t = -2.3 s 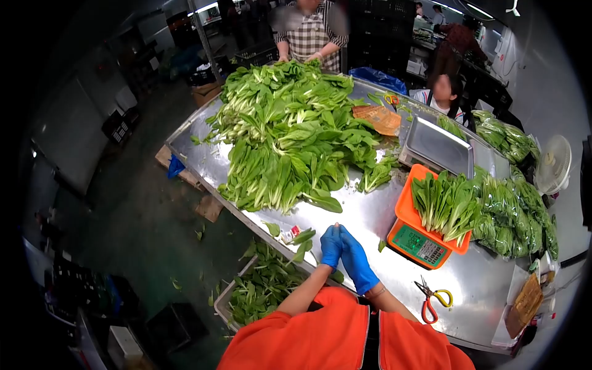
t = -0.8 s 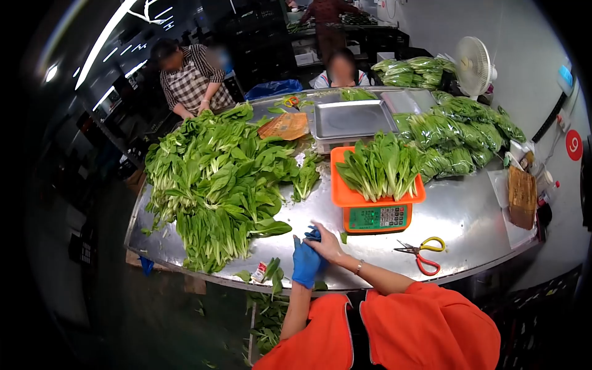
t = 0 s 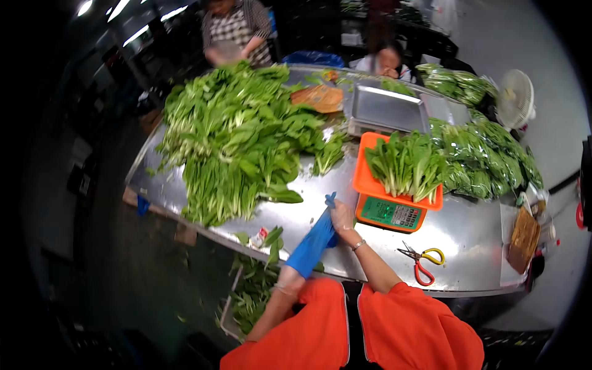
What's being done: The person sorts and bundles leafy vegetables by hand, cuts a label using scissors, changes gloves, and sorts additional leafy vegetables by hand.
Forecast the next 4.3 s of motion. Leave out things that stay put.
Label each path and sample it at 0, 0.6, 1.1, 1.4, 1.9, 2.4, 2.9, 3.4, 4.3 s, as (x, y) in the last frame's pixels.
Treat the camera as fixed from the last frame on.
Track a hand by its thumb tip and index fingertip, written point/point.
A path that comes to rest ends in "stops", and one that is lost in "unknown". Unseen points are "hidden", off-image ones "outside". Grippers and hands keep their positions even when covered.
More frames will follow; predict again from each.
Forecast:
small red and white packet: (260, 237) (259, 236) (258, 235) (259, 232) (283, 223) (296, 238) (303, 239) (309, 241) (307, 227)
blue rubber glove: (313, 240) (290, 238) (293, 234) (287, 234) (294, 229) stops
left hand: (302, 246)/(311, 238) (241, 229)/(251, 219) (256, 237)/(248, 232) (258, 237)/(253, 237) (282, 225)/(279, 220) (293, 232)/(296, 232) (297, 232)/(298, 230) (301, 232)/(300, 232) (303, 222)/(304, 220)
right hand: (329, 204)/(330, 202) (302, 209)/(298, 206) (298, 230)/(300, 224) (291, 225)/(292, 221) (289, 219)/(288, 218) (299, 230)/(301, 227) (303, 225)/(304, 231) (303, 224)/(303, 231) (310, 220)/(311, 224)

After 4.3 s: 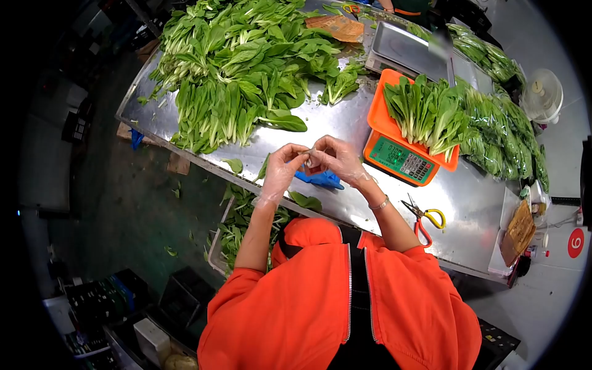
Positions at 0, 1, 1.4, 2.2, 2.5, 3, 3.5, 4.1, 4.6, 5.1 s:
red and yellow handled scissors: (423, 217) (421, 214) (418, 219) (359, 186) (359, 167) (355, 161) (361, 190) (357, 191) (364, 193) (364, 194)
small red and white packet: (311, 160) (329, 160) (311, 138) (324, 154) (337, 158) (335, 161) (327, 153) (332, 159) (344, 166) (343, 165)
left hand: (306, 153)/(308, 151) (324, 158)/(330, 157) (307, 142)/(315, 138) (315, 149)/(326, 146) (340, 163)/(335, 150) (344, 168)/(342, 160) (332, 159)/(331, 155) (339, 165)/(336, 158) (351, 174)/(349, 163) (349, 172)/(346, 161)
right hand: (315, 152)/(316, 157) (423, 224)/(427, 204) (421, 232)/(424, 214) (346, 196)/(358, 177) (347, 173)/(356, 159) (348, 167)/(357, 153) (347, 199)/(358, 178) (345, 199)/(356, 189) (349, 202)/(362, 189) (350, 204)/(361, 190)

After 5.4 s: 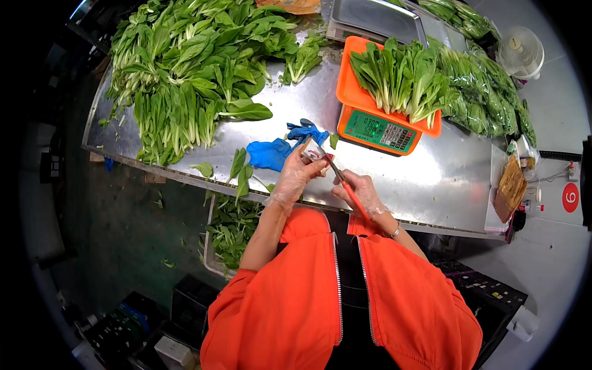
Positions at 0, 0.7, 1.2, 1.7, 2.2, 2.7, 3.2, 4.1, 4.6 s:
red and yellow handled scissors: (343, 181) (363, 188) (404, 189) stops
small red and white packet: (315, 153) (323, 156) (331, 163) (320, 160) (310, 149) (311, 161) (352, 331) (218, 242) (192, 217)
left hand: (325, 161)/(320, 147) (331, 167)/(325, 149) (328, 171)/(339, 152) (310, 150)/(316, 147) (295, 147)/(294, 136) (309, 166)/(301, 150) (368, 319)/(347, 299) unknown
right hand: (331, 193)/(340, 183) (350, 194)/(358, 178) (341, 173)/(338, 162) (330, 152)/(328, 155) (318, 159)/(316, 148) (324, 167)/(323, 156) (389, 275)/(393, 265) outside (242, 256)/(226, 231)

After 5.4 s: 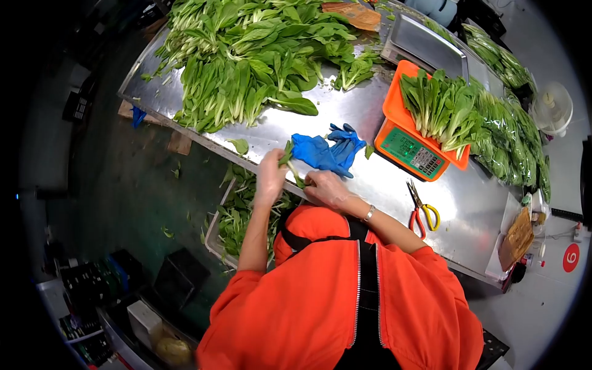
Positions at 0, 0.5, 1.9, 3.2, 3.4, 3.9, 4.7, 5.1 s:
blue rubber glove: (315, 154) (306, 148) (322, 124) (316, 81) (322, 88) (337, 79) (354, 86) (350, 104)
left hand: (284, 164)/(281, 153) (267, 156)/(254, 149) (314, 134)/(316, 132) (309, 87)/(313, 78) (319, 81)/(322, 73) (341, 60)/(344, 58) (386, 72)/(397, 53) (379, 98)/(389, 78)
right hand: (307, 189)/(311, 182) (321, 155)/(323, 135) (327, 145)/(328, 138) (323, 128)/(326, 128) (325, 126)/(329, 127) (335, 115)/(341, 116) (369, 94)/(383, 88) (409, 89)/(405, 94)

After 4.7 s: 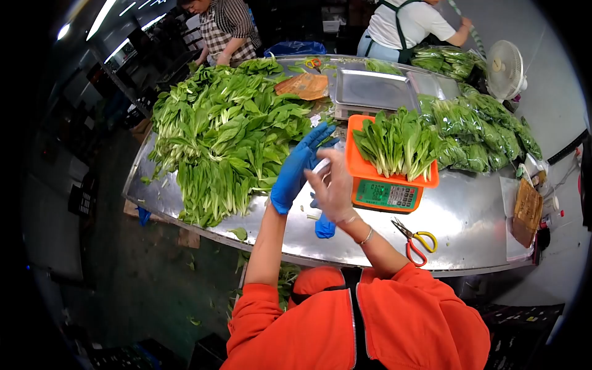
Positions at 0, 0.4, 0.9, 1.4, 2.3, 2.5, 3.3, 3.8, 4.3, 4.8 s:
blue rubber glove: (298, 167) (299, 183) (299, 196) (294, 192) (289, 202) (290, 202) (291, 206) (280, 196) (281, 195) (286, 195)
left hand: (318, 146)/(325, 125) (318, 170)/(326, 148) (318, 177)/(327, 164) (311, 172)/(308, 149) (315, 190)/(292, 157) (309, 187)/(288, 158) (277, 177)/(305, 171) (255, 174)/(281, 155) (249, 183)/(272, 162) (261, 181)/(281, 168)
right hand: (308, 171)/(317, 162) (342, 151)/(342, 155) (318, 178)/(320, 182) (313, 188)/(318, 185) (315, 188)/(318, 183) (313, 190)/(316, 185) (289, 249)/(291, 245) (292, 226)/(295, 216) (295, 217)/(296, 211) (300, 213)/(301, 209)

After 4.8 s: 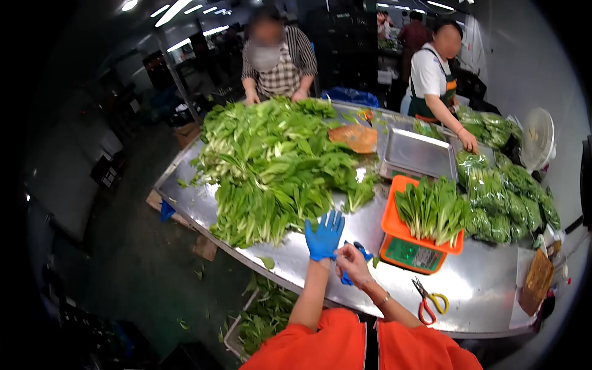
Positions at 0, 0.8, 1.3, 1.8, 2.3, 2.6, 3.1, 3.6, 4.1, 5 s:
blue rubber glove: (324, 238) (324, 224) (322, 224) (314, 235) (310, 273) (334, 275) (321, 280) (319, 275) (329, 267) (339, 271)
blue rubber glove: (358, 255) (358, 255) (358, 255) (358, 255) (355, 261) (356, 256) (330, 254) (336, 253) (347, 250) (358, 240)
left hand: (305, 220)/(325, 212) (300, 209)/(316, 196) (312, 202)/(313, 191) (294, 213)/(310, 201) (327, 258)/(321, 251) (352, 266)/(345, 249) (323, 257)/(332, 254) (337, 257)/(323, 244) (344, 250)/(345, 247) (355, 256)/(353, 252)
right hand: (336, 258)/(337, 254) (336, 244)/(342, 235) (337, 259)/(336, 253) (333, 272)/(333, 269) (363, 250)/(367, 248) (351, 238)/(353, 235) (353, 266)/(351, 250) (350, 252)/(342, 245) (349, 258)/(346, 263) (358, 250)/(351, 246)

